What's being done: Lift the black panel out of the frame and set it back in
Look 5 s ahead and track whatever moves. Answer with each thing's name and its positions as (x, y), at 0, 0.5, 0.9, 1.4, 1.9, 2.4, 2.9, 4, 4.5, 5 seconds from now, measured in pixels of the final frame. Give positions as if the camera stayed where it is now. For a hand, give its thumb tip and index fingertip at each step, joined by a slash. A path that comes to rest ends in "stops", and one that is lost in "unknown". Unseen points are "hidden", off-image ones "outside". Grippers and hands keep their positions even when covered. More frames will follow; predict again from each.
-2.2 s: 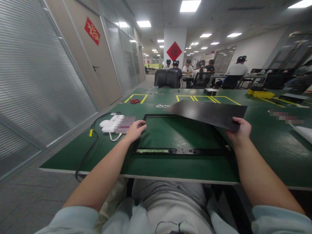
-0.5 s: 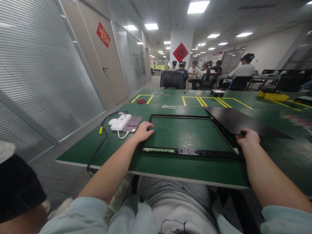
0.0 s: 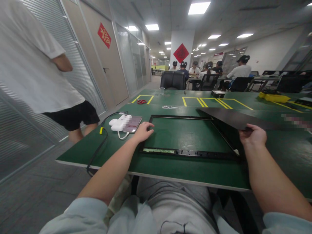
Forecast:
black flat panel: (228, 118) (211, 113) (197, 115) (191, 114) (188, 120) (187, 125) (187, 126) (186, 129) (184, 132) (184, 133)
left hand: (153, 131)/(155, 128) (152, 122)/(150, 118) (152, 125)/(149, 116) (152, 125)/(147, 117) (155, 128)/(151, 120) (155, 130)/(152, 119) (155, 131)/(153, 121) unknown

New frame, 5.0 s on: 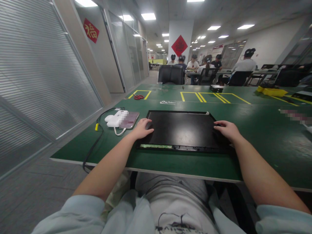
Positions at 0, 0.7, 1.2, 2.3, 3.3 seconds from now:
left hand: (153, 131)/(152, 123) (148, 126)/(149, 118) (148, 127)/(150, 122) (146, 120)/(146, 112) (152, 120)/(150, 118)

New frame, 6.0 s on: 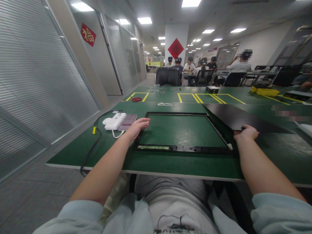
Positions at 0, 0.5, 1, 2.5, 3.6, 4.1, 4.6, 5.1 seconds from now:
black flat panel: (241, 118) (237, 116) (235, 116) (212, 114) (201, 108) (184, 118) (181, 122) (180, 123)
left hand: (150, 123)/(150, 121) (151, 125)/(151, 122) (152, 126)/(152, 122) (154, 127)/(153, 123) (141, 115)/(143, 116) (144, 119)/(144, 116) (147, 127)/(148, 122) (147, 130)/(150, 121)
right hand: (240, 128)/(257, 127) (235, 127)/(241, 123) (232, 124)/(235, 121) (221, 123)/(223, 120) (230, 119)/(228, 111) (224, 122)/(220, 117) (216, 124)/(213, 121) (215, 124)/(213, 121)

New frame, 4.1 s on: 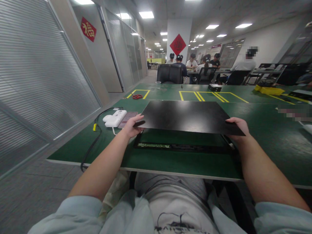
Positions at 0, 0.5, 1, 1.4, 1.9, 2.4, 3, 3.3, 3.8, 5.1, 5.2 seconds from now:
black flat panel: (185, 116) (182, 121) (181, 122) (179, 123) (177, 124) (177, 125) (174, 124) (173, 124) (176, 125) (180, 125) (180, 125)
left hand: (144, 117)/(145, 114) (147, 125)/(148, 120) (147, 128)/(151, 119) (145, 116)/(147, 116) stops
right hand: (225, 121)/(222, 116) (217, 123)/(215, 120) (217, 123)/(214, 120) (215, 125)/(213, 121) (213, 125)/(213, 119) (214, 124)/(213, 121) (217, 123)/(215, 119) (218, 123)/(216, 118) (217, 124)/(215, 121) (218, 124)/(215, 122) (219, 125)/(216, 123)

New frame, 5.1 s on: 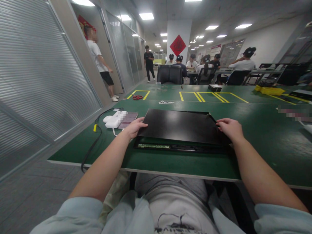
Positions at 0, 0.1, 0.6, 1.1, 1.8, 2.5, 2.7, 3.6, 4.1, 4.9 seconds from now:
left hand: (149, 126)/(149, 119) (149, 127)/(149, 119) (149, 127)/(149, 118) (150, 127)/(150, 119) (148, 124)/(151, 118) (148, 123)/(147, 118) (150, 127)/(148, 123) (147, 129)/(147, 127) (147, 128)/(148, 121) (144, 123)/(143, 113)

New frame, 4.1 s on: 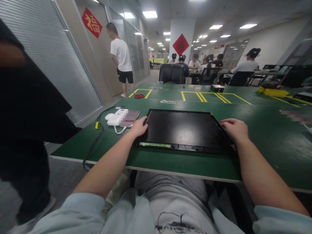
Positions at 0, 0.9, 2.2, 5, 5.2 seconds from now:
black flat panel: (182, 128) (181, 125) (182, 125) (240, 117) (240, 117)
left hand: (149, 127)/(150, 119) (146, 122)/(145, 112) (153, 121)/(150, 122) (150, 126)/(154, 123) (146, 128)/(154, 124)
right hand: (224, 124)/(220, 123) (222, 126)/(219, 125) (221, 126)/(219, 125) (239, 126)/(247, 123) (238, 126)/(245, 125)

